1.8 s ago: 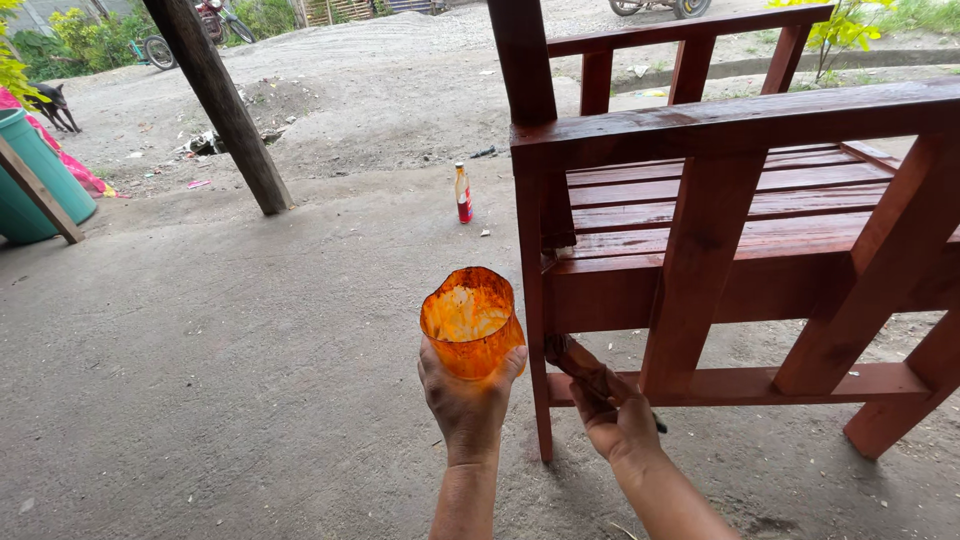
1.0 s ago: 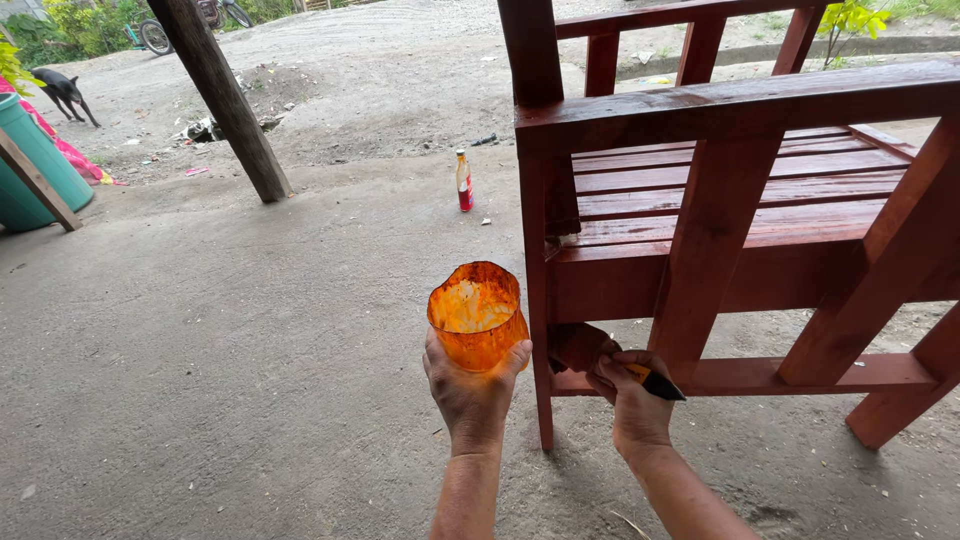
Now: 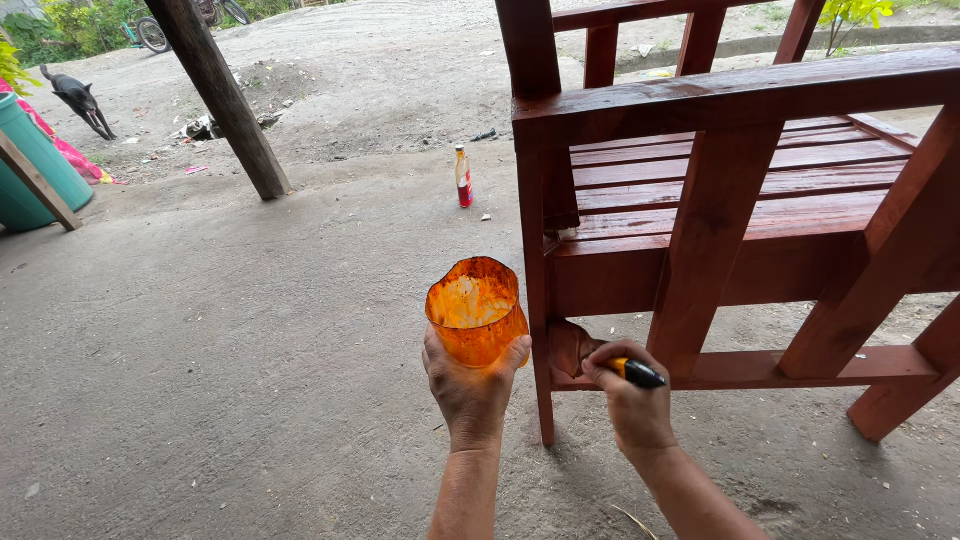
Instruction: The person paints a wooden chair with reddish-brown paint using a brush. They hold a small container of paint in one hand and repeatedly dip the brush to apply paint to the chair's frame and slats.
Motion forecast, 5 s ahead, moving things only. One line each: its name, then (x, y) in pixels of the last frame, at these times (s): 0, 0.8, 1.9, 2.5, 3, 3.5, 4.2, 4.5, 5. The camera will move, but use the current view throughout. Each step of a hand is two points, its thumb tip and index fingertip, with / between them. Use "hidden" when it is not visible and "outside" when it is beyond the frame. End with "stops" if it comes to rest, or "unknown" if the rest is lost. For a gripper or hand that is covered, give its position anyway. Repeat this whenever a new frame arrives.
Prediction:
orange plastic paint container: (475, 312) (476, 314) (472, 313) (472, 309) (467, 304) (469, 305) (472, 306) (456, 307) (454, 299)
paintbrush with yellow and black handle: (603, 360) (590, 359) (595, 360) (585, 350) (599, 351) (573, 361) (621, 380) (634, 356) (549, 374)
left hand: (527, 337)/(443, 313) (527, 339)/(445, 314) (523, 333)/(439, 309) (525, 327)/(435, 303) (520, 321)/(433, 299) (520, 324)/(431, 304) (526, 330)/(430, 302) (508, 328)/(418, 303) (504, 319)/(416, 293)
right hand: (581, 362)/(586, 363) (564, 351)/(568, 347) (579, 332)/(587, 328) (562, 337)/(569, 333) (603, 352)/(597, 355) (556, 351)/(560, 356) (615, 390)/(613, 389) (624, 352)/(619, 353) (534, 375)/(535, 371)

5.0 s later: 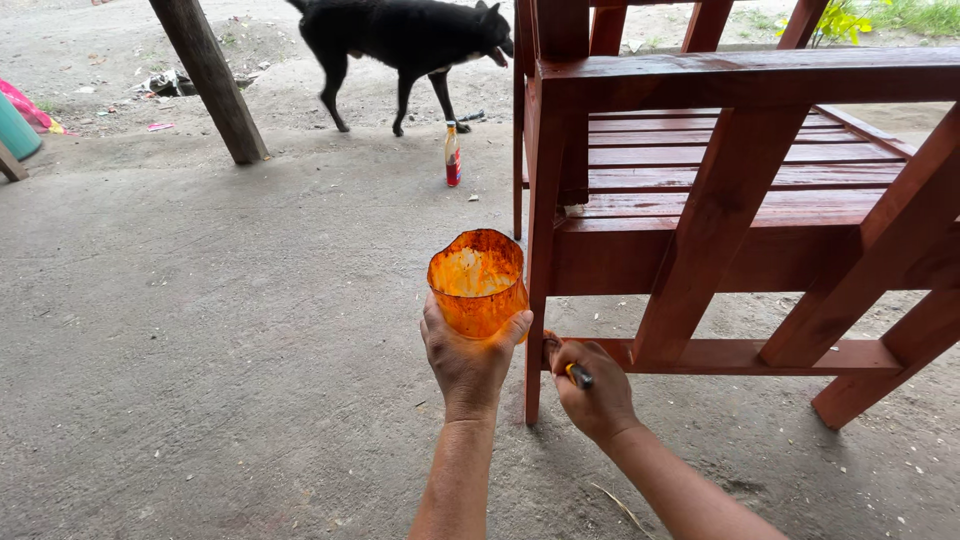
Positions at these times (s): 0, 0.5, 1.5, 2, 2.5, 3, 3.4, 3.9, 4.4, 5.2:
orange plastic paint container: (478, 283) (466, 273) (459, 267) (441, 257) (454, 255) (450, 257) (453, 264) (492, 275) (507, 295) (525, 319)
paintbrush with yellow and black handle: (566, 364) (562, 330) (513, 332) (536, 312) (533, 308) (549, 319) (561, 333) (603, 301) (617, 355) (648, 353)
left hand: (532, 307)/(436, 275) (516, 289)/(427, 264) (500, 287)/(422, 265) (484, 268)/(409, 248) (498, 265)/(421, 244) (489, 270)/(421, 249) (496, 277)/(422, 252) (544, 290)/(452, 262) (558, 317)/(464, 286) (580, 347)/(492, 295)
right hand: (549, 365)/(552, 361) (568, 342)/(569, 343) (509, 334)/(506, 333) (538, 325)/(534, 334) (543, 319)/(549, 311) (536, 334)/(540, 316) (540, 356)/(549, 360) (590, 337)/(601, 323) (616, 358)/(604, 362) (632, 356)/(632, 352)

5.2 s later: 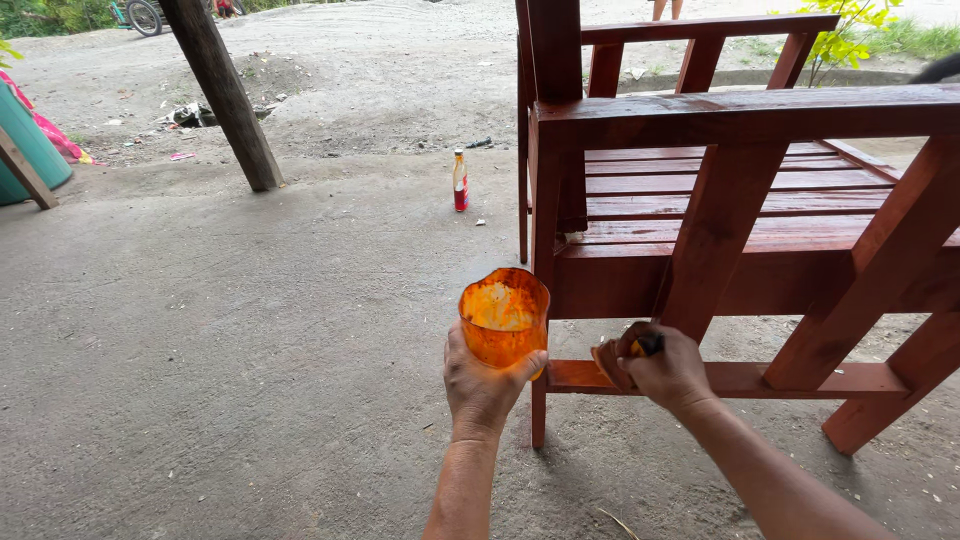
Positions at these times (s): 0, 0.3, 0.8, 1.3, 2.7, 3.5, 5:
orange plastic paint container: (504, 318) (516, 344) (556, 365) (609, 380) (613, 325) (618, 317) (550, 240)
paintbrush with yellow and black handle: (626, 354) (642, 303) (584, 358) (630, 384) (662, 291) (758, 296) (668, 213)
left hand: (554, 343)/(474, 297) (564, 374)/(489, 294) (608, 384)/(539, 297) (662, 407)/(599, 312) (642, 373)/(606, 288) (616, 362)/(595, 282) (546, 283)/(522, 221)
right hand: (611, 357)/(611, 354) (647, 329)/(646, 320) (595, 376)/(583, 376) (629, 397)/(636, 400) (650, 315)/(629, 292) (781, 281)/(774, 268) (643, 240)/(653, 249)

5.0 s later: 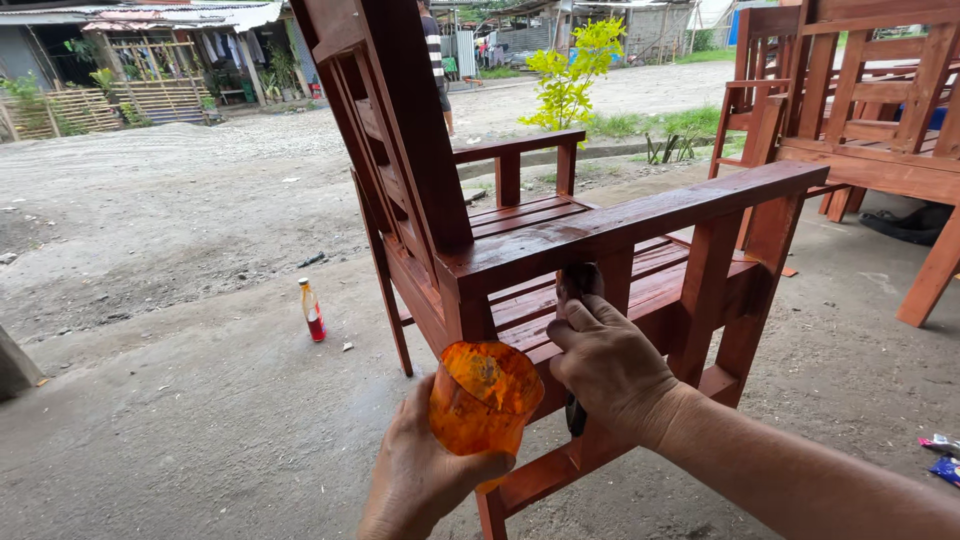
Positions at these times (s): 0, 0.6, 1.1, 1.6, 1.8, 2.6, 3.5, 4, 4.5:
orange plastic paint container: (485, 399) (476, 381) (482, 385) (508, 370) (511, 365) (517, 365) (500, 356) (485, 356) (488, 363)
paintbrush with yellow and black handle: (578, 337) (571, 330) (581, 395) (576, 408) (575, 435) (579, 432) (569, 412) (574, 409) (568, 472)
left hand: (506, 454)/(442, 382) (520, 420)/(453, 370) (531, 426)/(446, 366) (548, 424)/(452, 355) (551, 412)/(456, 357) (555, 413)/(453, 363) (541, 396)/(448, 348) (531, 402)/(429, 352) (531, 409)/(432, 354)
right hand: (566, 368)/(578, 374) (568, 348)/(572, 356) (583, 429)/(592, 430) (574, 434)/(569, 421) (578, 459)/(574, 445) (573, 455)/(572, 449) (567, 452)/(573, 454) (570, 446)/(574, 431) (561, 511)/(565, 498)

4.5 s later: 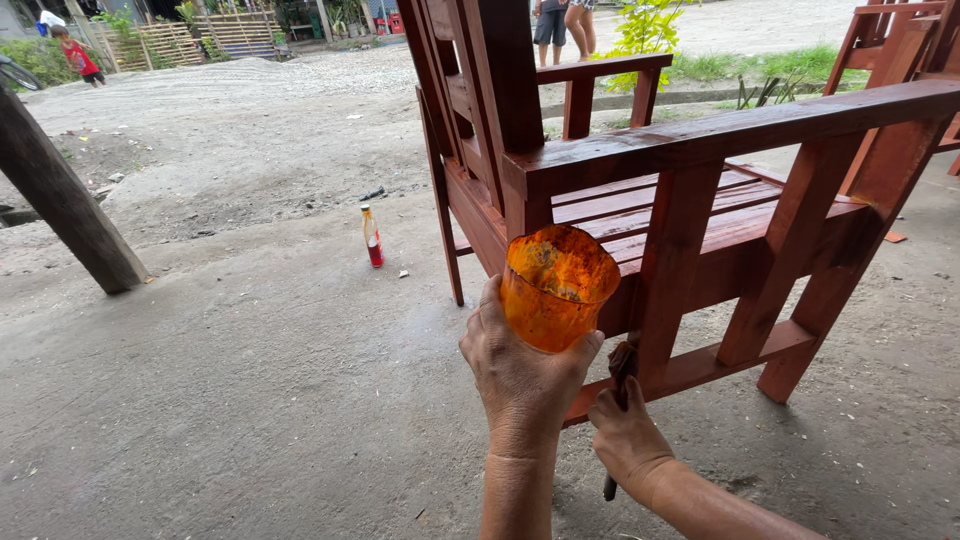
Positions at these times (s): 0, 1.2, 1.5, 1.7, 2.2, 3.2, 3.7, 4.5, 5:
orange plastic paint container: (555, 288) (533, 283) (522, 284) (520, 283) (532, 283) (531, 285) (512, 291) (489, 293) (491, 284)
paintbrush with yellow and black handle: (618, 408) (607, 391) (647, 344) (664, 367) (673, 384) (599, 416) (598, 416) (605, 386) (609, 330)
left hand: (595, 337)/(499, 275) (578, 332)/(475, 277) (572, 331)/(468, 279) (568, 333)/(468, 277) (581, 336)/(482, 273) (576, 334)/(479, 280) (567, 332)/(465, 287) (540, 339)/(443, 283) (539, 330)/(442, 278)
right hand: (607, 442)/(613, 432) (587, 379)/(586, 376) (647, 354)/(648, 349) (640, 366)/(643, 362) (651, 377)/(650, 373) (590, 419)/(586, 420) (588, 422)/(585, 425) (605, 397)/(604, 402) (612, 360)/(616, 363)

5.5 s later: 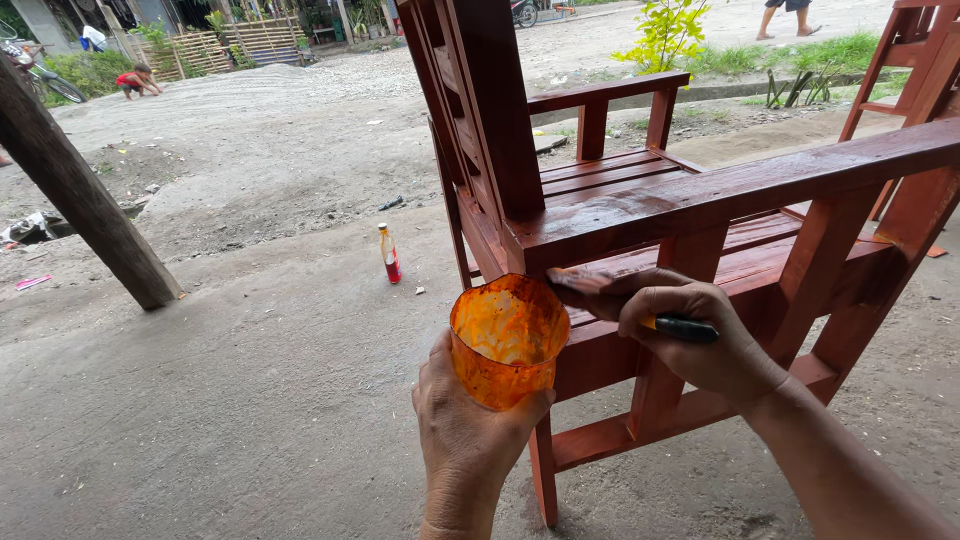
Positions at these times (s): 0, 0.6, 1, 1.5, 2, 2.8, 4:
orange plastic paint container: (507, 341) (519, 338) (525, 329) (488, 330) (498, 331) (483, 335) (483, 332)
paintbrush with yellow and black handle: (630, 307) (626, 320) (633, 312) (632, 313) (613, 348) (613, 336) (617, 324)
left hand: (551, 385)/(458, 322) (559, 390)/(465, 319) (563, 389)/(469, 311) (532, 381)/(441, 312) (539, 385)/(449, 312) (537, 375)/(452, 321) (538, 374)/(459, 327)
right hand: (617, 340)/(617, 344) (607, 338)/(608, 342) (623, 327)/(616, 325) (639, 335)/(625, 337) (601, 363)/(605, 365) (604, 380)/(609, 373) (608, 343)/(614, 336)

